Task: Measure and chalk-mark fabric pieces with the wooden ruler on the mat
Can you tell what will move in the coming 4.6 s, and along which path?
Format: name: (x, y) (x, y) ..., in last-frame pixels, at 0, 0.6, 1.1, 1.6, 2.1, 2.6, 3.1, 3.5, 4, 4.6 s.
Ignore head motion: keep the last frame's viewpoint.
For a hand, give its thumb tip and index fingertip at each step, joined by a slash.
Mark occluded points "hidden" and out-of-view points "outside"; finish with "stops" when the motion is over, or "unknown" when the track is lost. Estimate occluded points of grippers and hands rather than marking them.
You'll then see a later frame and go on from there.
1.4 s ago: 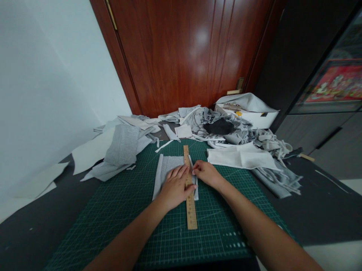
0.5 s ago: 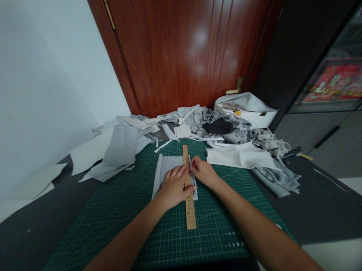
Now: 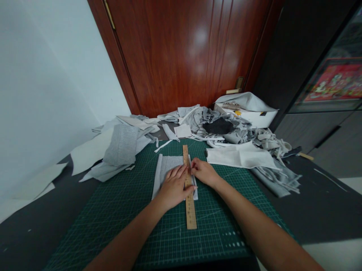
wooden ruler: (189, 188) (189, 188) (189, 188) (189, 188) (189, 188) (189, 188) (189, 188) (193, 188) (206, 170) (200, 171)
pink tailor's chalk: (192, 169) (191, 169) (191, 167) (192, 167) (192, 167) (198, 161) (201, 150) stops
left hand: (195, 187)/(190, 169) (195, 187)/(191, 169) (195, 187)/(191, 169) (195, 187)/(191, 170) (195, 187)/(190, 169) (195, 186)/(190, 168) (187, 179)/(186, 166) (179, 180)/(183, 165) (185, 181)/(188, 170) (189, 185)/(189, 173)
right hand: (192, 169)/(191, 169) (192, 170)/(191, 170) (192, 169)/(191, 168) (192, 168)/(192, 167) (192, 170)/(192, 169) (200, 161)/(198, 159) (193, 166)/(190, 166) (185, 179)/(184, 176) (204, 165)/(198, 164) (199, 165)/(193, 163)

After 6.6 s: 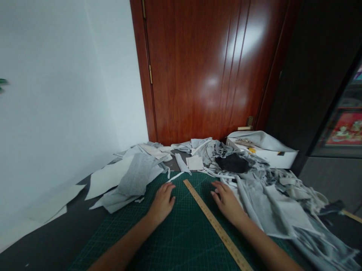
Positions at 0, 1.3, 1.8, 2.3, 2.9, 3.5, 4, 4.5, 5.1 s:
wooden ruler: (212, 219) (212, 219) (212, 219) (212, 219) (212, 219) (212, 219) (222, 223) (220, 204) (205, 206)
large gray fabric piece: (136, 175) (140, 158) (146, 144) (165, 158) (173, 225) (166, 215) (157, 205) (166, 221) (185, 245)
left hand: (172, 196)/(176, 187) (145, 169)/(145, 164) (135, 133)/(139, 134) (161, 124)/(165, 127) (159, 194)/(163, 192) (180, 209)/(186, 197) (173, 195)/(175, 186) (185, 217)/(188, 200) (194, 224)/(200, 217)
right hand: (215, 192)/(211, 184) (212, 197)/(208, 193) (213, 198)/(207, 195) (210, 198)/(206, 192) (212, 197)/(213, 195) (222, 200)/(218, 193) (217, 218)/(213, 206) (218, 200)/(213, 190) (211, 211)/(202, 202)

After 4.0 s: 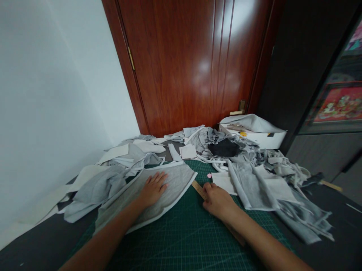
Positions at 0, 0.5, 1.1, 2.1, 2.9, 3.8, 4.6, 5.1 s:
wooden ruler: (213, 205) (210, 188) (196, 191) (180, 209) (181, 205) (177, 195) (175, 195) (185, 201)
large gray fabric piece: (150, 196) (158, 209) (177, 229) (176, 231) (177, 231) (178, 232) (178, 232) (193, 238)
left hand: (165, 185)/(168, 176) (178, 203)/(180, 188) (185, 209)/(192, 202) (172, 227)/(181, 207) (177, 212)/(176, 196) (153, 201)/(162, 193) (155, 202)/(158, 195) (179, 212)/(179, 198)
right hand: (208, 201)/(204, 191) (207, 184)/(203, 176) (201, 195)/(192, 188) (194, 202)/(192, 193) (196, 207)/(194, 198) (195, 197)/(189, 192) (198, 198)/(190, 192) (207, 198)/(207, 197)

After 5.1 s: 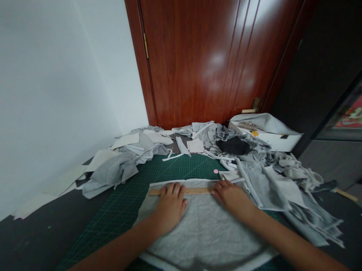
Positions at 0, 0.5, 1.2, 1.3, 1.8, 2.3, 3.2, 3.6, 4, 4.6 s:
wooden ruler: (191, 191) (189, 190) (191, 190) (191, 189) (191, 190) (190, 189) (183, 188) stops
pink tailor's chalk: (215, 171) (215, 171) (215, 171) (215, 171) (215, 171) (215, 169) (215, 164) (193, 179) (165, 182) (156, 179)
left hand: (185, 200)/(186, 188) (176, 194)/(183, 186) (174, 195)/(185, 189) (173, 196)/(185, 189) (174, 196)/(186, 190) (173, 199)/(185, 190) (169, 197)/(176, 188) (169, 198)/(176, 189) (168, 198)/(176, 188) (163, 199)/(165, 189)
right hand: (213, 191)/(213, 190) (207, 190)/(205, 186) (212, 191)/(210, 189) (213, 191)/(211, 189) (212, 192)/(210, 189) (216, 170)/(215, 170) (211, 164)/(215, 166) (192, 180)/(197, 182) (162, 182)/(167, 183) (156, 178)/(159, 180)

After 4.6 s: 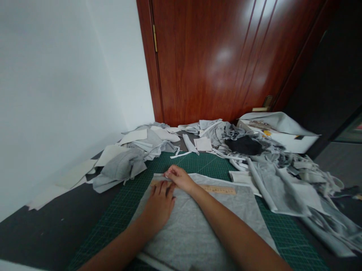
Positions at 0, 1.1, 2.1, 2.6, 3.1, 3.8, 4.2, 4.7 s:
pink tailor's chalk: (166, 175) (153, 178) (157, 177) (165, 178) (172, 178) (156, 177) (167, 178) (189, 180)
right hand: (166, 174)/(169, 176) (153, 176)/(154, 177) (156, 178)/(156, 177) (165, 178)/(165, 178) (173, 179)/(171, 178) (156, 177)/(155, 176) (168, 179)/(166, 178) (191, 180)/(188, 181)

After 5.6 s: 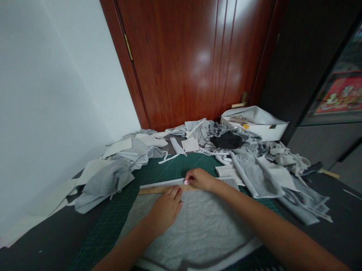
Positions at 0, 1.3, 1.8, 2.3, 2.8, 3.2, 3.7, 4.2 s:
wooden ruler: (181, 188) (180, 189) (179, 190) (179, 188) (179, 189) (179, 189) (189, 187) (187, 188)
pink tailor's chalk: (186, 182) (200, 172) (198, 177) (202, 174) (204, 171) (204, 172) (206, 171) (216, 172)
left hand: (180, 202)/(183, 191) (174, 185)/(178, 185) (170, 194)/(175, 190) (169, 193)/(174, 190) (169, 195)/(178, 191) (170, 192)/(177, 192) (183, 190)/(189, 189) (177, 192)/(184, 189)
right hand: (189, 182)/(185, 183) (202, 172)/(202, 172) (200, 178)/(200, 179) (204, 174)/(204, 174) (206, 172)/(205, 172) (205, 172)/(205, 173) (206, 170)/(208, 172) (215, 172)/(219, 173)

